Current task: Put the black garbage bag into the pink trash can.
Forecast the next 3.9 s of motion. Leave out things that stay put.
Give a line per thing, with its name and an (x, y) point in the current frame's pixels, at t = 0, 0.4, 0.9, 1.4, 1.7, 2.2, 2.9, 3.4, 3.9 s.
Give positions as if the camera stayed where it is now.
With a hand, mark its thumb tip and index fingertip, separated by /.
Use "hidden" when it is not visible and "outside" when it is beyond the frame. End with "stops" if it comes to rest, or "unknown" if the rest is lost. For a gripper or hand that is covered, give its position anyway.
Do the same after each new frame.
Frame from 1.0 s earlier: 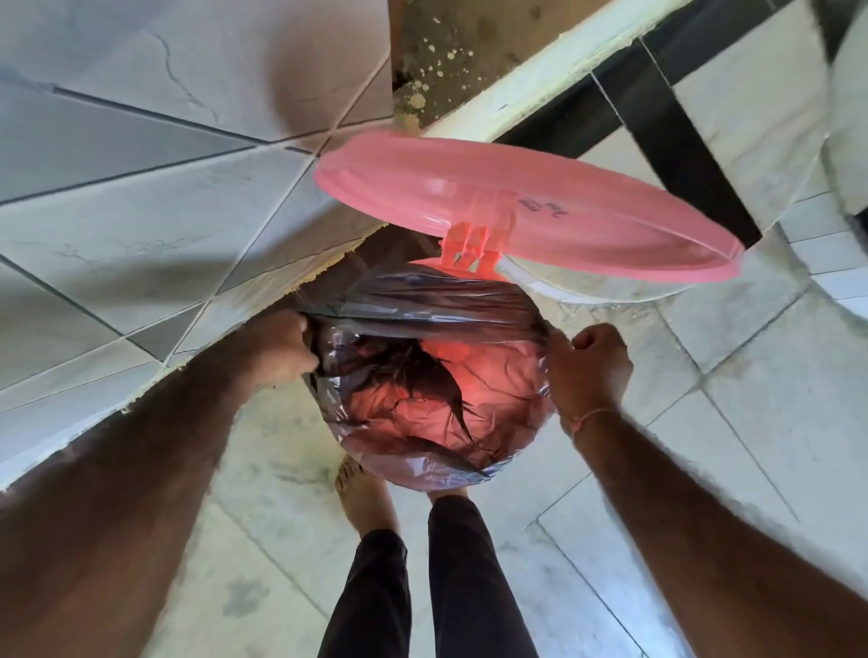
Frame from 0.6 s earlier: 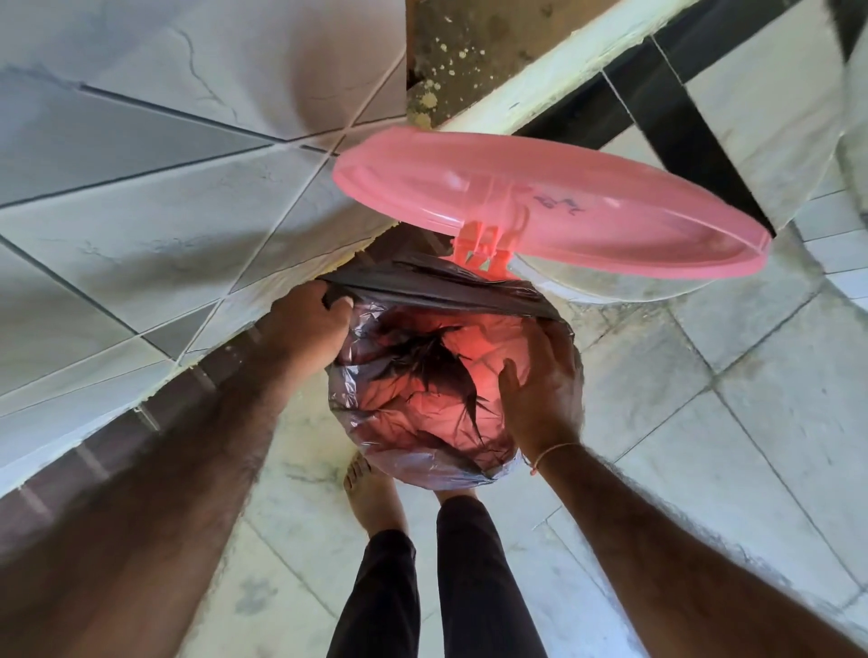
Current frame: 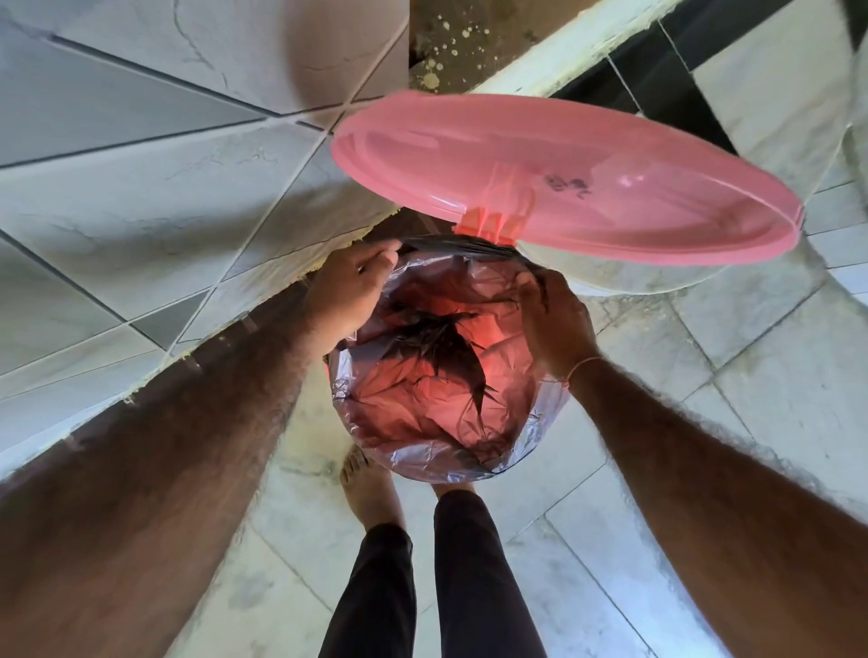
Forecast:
pink trash can lid: (563, 178) (563, 178) (563, 178) (563, 178) (563, 178) (563, 178) (563, 178) (520, 268) (453, 374)
left hand: (389, 254)/(397, 246) (348, 268)/(351, 304) (317, 364)/(339, 367) (342, 403)/(356, 404) (314, 394)/(342, 395) (312, 396)/(351, 397) (304, 378)/(312, 383) (322, 193)/(337, 190) (356, 400)/(345, 351)
right hand: (524, 277)/(525, 281) (576, 311)/(539, 339) (550, 419)/(536, 410) (505, 472)/(498, 453) (574, 415)/(534, 414) (571, 429)/(509, 428) (582, 405)/(541, 419) (684, 283)/(680, 288) (530, 424)/(542, 385)

